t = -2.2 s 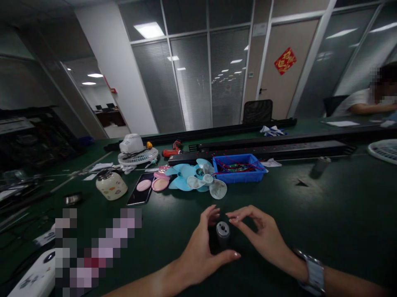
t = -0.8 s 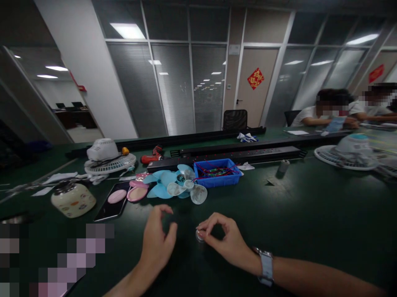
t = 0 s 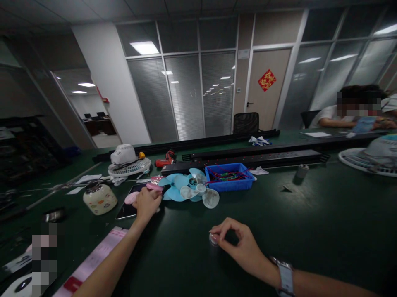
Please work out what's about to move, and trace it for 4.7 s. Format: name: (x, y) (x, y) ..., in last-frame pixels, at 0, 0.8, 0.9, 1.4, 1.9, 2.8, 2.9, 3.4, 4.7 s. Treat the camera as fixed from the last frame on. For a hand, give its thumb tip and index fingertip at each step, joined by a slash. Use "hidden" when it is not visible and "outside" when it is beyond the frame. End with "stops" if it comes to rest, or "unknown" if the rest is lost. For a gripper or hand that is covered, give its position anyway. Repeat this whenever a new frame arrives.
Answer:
small silver cylindrical motor: (213, 241) (213, 241) (213, 241) (213, 241) (213, 241) (213, 241) (213, 241) (213, 241) outside
pink powder compact with mirror: (154, 190) (152, 192) (152, 191) (149, 186) (150, 180) (151, 179) (151, 180) (150, 181) (141, 207)
left hand: (159, 193)/(149, 191) (161, 192)/(145, 193) (161, 192)/(144, 193) (159, 189)/(142, 188) (161, 183)/(143, 181) (162, 183)/(144, 181) (162, 183)/(145, 182) (164, 183)/(144, 181) outside
right hand: (214, 238)/(220, 240) (214, 237)/(220, 242) (214, 238)/(220, 242) (214, 237)/(220, 241) (214, 237)/(220, 242) (215, 238)/(220, 240) (215, 239)/(220, 241) (216, 239)/(220, 240) outside

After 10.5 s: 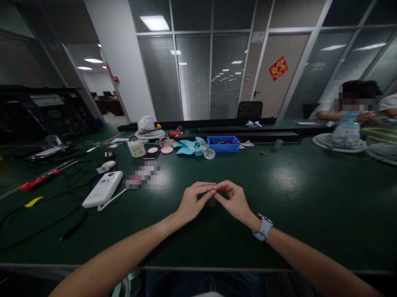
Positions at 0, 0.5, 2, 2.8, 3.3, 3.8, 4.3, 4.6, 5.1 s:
tiny metal screw: hidden hidden hidden (201, 184) (201, 188) (201, 192) (203, 186) hidden hidden
left hand: (213, 193)/(219, 187) (209, 191)/(218, 186) (213, 191)/(214, 190) (200, 184)/(202, 182) (198, 190)/(199, 186) (199, 192)/(200, 189) (202, 187)/(202, 185) (212, 191)/(215, 189) (212, 196)/(214, 195)
right hand: (213, 194)/(214, 189) (213, 193)/(216, 189) (210, 202)/(209, 187) (211, 202)/(213, 192) (211, 201)/(213, 192) (211, 201)/(213, 192) (212, 202)/(212, 191) (209, 204)/(209, 196) (208, 210)/(209, 201)

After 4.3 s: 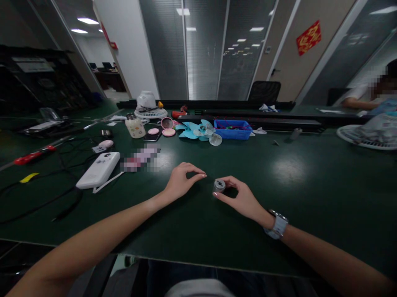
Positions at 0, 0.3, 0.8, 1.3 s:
small silver cylindrical motor: (219, 187) (218, 189) (215, 196) (215, 195)
left hand: (205, 177)/(205, 176) (217, 185)/(221, 182) (217, 190)/(219, 189) (217, 191)/(222, 189)
right hand: (216, 196)/(216, 184) (213, 198)/(213, 188) (211, 205)/(212, 195) (211, 205)/(213, 195)

